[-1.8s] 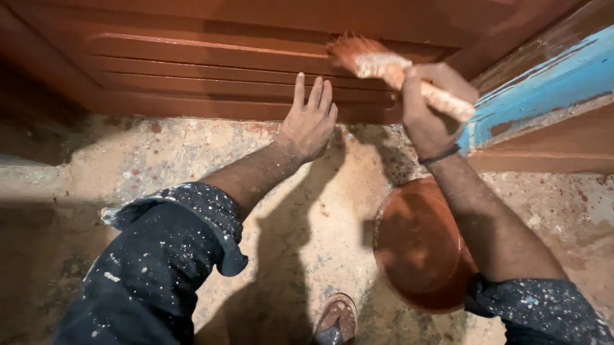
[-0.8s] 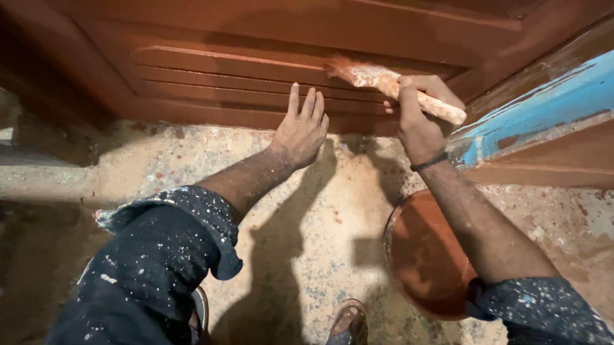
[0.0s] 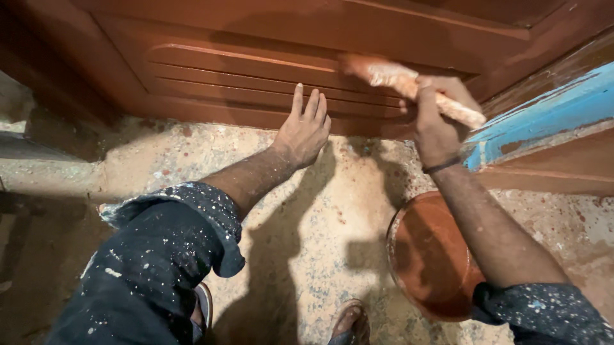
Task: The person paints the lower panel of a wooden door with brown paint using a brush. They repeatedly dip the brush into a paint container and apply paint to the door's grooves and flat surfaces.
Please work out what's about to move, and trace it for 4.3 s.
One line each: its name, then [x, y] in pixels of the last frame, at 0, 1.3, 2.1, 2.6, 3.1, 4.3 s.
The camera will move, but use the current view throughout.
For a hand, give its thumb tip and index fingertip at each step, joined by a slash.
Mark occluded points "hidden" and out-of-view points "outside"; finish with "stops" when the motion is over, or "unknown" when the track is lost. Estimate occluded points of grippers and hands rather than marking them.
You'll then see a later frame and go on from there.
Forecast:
wide paintbrush with wooden handle: [398, 80] [329, 135] [336, 116] [334, 116] [324, 132] [328, 144]
left hand: [320, 138]/[321, 112] [289, 144]/[289, 117] [285, 143]/[286, 119] [285, 146]/[288, 120] [284, 148]/[284, 124] [288, 150]/[293, 123]
right hand: [424, 85]/[419, 88] [344, 155]/[341, 144] [347, 160]/[346, 149] [350, 160]/[346, 148] [339, 159]/[336, 150] [342, 170]/[339, 163]

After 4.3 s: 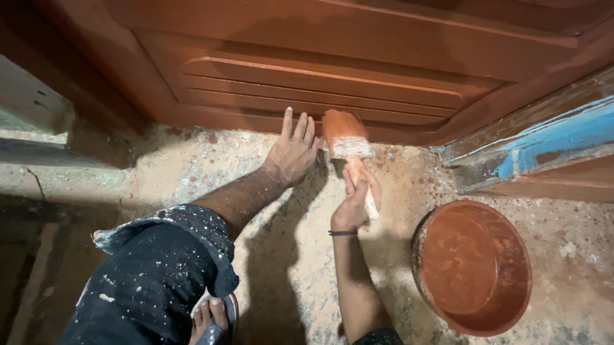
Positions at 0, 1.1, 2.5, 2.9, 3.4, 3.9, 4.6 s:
wide paintbrush with wooden handle: [352, 151] [329, 140] [328, 135] [329, 148] [324, 142] [318, 133] [294, 144]
left hand: [312, 158]/[318, 130] [299, 157]/[299, 130] [289, 143]/[288, 117] [296, 138]/[296, 110] [285, 140]/[285, 114] [276, 139]/[273, 116] [263, 138]/[259, 113]
right hand: [366, 178]/[364, 170] [349, 162]/[345, 155] [354, 160]/[350, 152] [348, 166]/[342, 160] [339, 166]/[335, 160] [332, 163]/[331, 158] [305, 159]/[307, 158]

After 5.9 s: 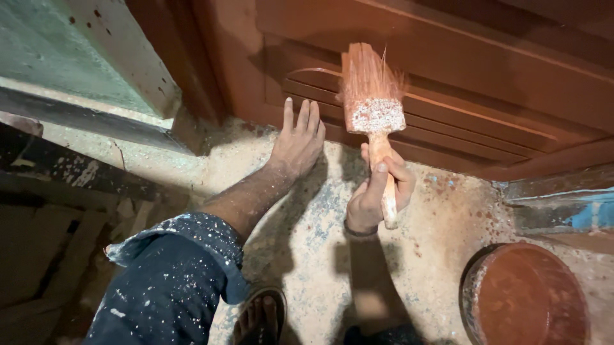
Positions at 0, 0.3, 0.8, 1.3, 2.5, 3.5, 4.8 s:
wide paintbrush with wooden handle: [376, 122] [345, 149] [356, 153] [370, 159] [396, 154] [400, 165] [454, 145]
left hand: [317, 139]/[315, 116] [318, 137]/[315, 114] [326, 139]/[327, 113] [343, 142]/[346, 115] [351, 146]/[358, 121] [368, 153]/[377, 125] [381, 158]/[392, 129]
right hand: [379, 167]/[383, 166] [357, 166]/[358, 166] [369, 166]/[368, 167] [380, 173]/[380, 172] [409, 177]/[406, 169] [412, 184]/[412, 176] [452, 189]/[453, 178]

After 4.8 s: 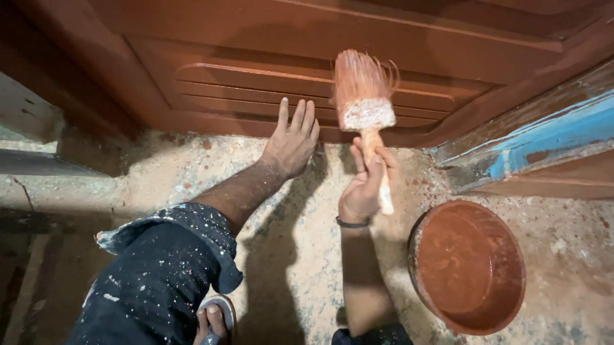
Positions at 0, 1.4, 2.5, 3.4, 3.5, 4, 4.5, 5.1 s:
wide paintbrush with wooden handle: [367, 120] [339, 149] [358, 147] [364, 143] [391, 149] [356, 140] [293, 133] [305, 145]
left hand: [308, 146]/[312, 115] [305, 153]/[307, 122] [299, 156]/[304, 124] [295, 149]/[298, 121] [298, 152]/[301, 123] [290, 153]/[287, 126] [259, 143]/[254, 112] [273, 147]/[267, 115]
right hand: [374, 162]/[374, 152] [354, 174]/[351, 165] [370, 178]/[369, 169] [379, 170]/[377, 161] [399, 178]/[397, 167] [370, 167]/[369, 158] [320, 155]/[315, 147] [327, 169]/[324, 162]

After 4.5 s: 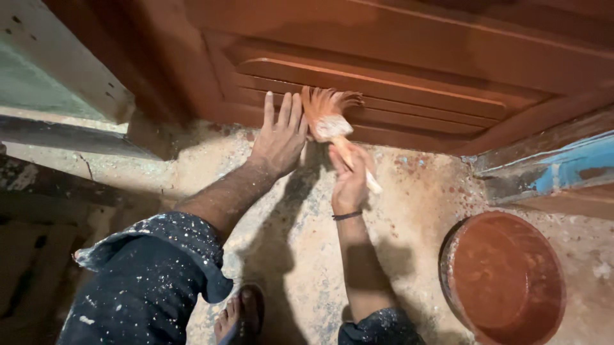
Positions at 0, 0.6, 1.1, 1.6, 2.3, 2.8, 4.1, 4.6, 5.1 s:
wide paintbrush with wooden handle: [334, 131] [345, 143] [366, 146] [377, 127] [350, 144] [355, 137] [355, 139] [355, 152] [358, 155]
left hand: [302, 139]/[301, 108] [315, 143]/[312, 112] [318, 139]/[319, 112] [317, 140]/[318, 112] [315, 140]/[316, 113] [317, 139]/[316, 114] [322, 138]/[320, 109] [327, 145]/[329, 112] [334, 141]/[337, 112]
right hand: [359, 155]/[354, 147] [365, 169]/[362, 162] [384, 179]/[379, 170] [386, 170]/[384, 159] [364, 167]/[361, 160] [367, 166]/[364, 158] [372, 162]/[369, 155] [370, 167]/[368, 161] [374, 169]/[372, 163]

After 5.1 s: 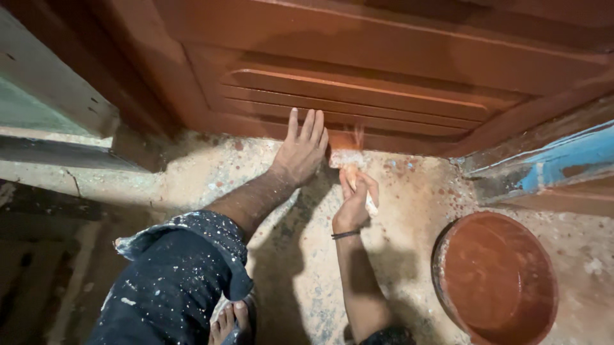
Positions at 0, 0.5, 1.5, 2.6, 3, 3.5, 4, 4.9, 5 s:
wide paintbrush with wooden handle: [347, 161] [369, 150] [423, 153] [420, 147] [408, 158] [423, 159] [433, 158] [450, 143] [430, 159]
left hand: [322, 148]/[324, 119] [334, 152]/[337, 123] [357, 159]/[363, 129] [367, 163]/[374, 135] [361, 161]/[371, 130] [364, 166]/[372, 137] [376, 162]/[388, 132] [386, 162]/[390, 133] [385, 165]/[389, 132]
right hand: [364, 174]/[361, 168] [385, 171]/[382, 161] [434, 157]/[437, 158] [428, 159]/[429, 160] [412, 164]/[411, 163] [430, 165]/[430, 165] [442, 166]/[441, 167] [458, 173]/[459, 168] [438, 170]/[437, 168]

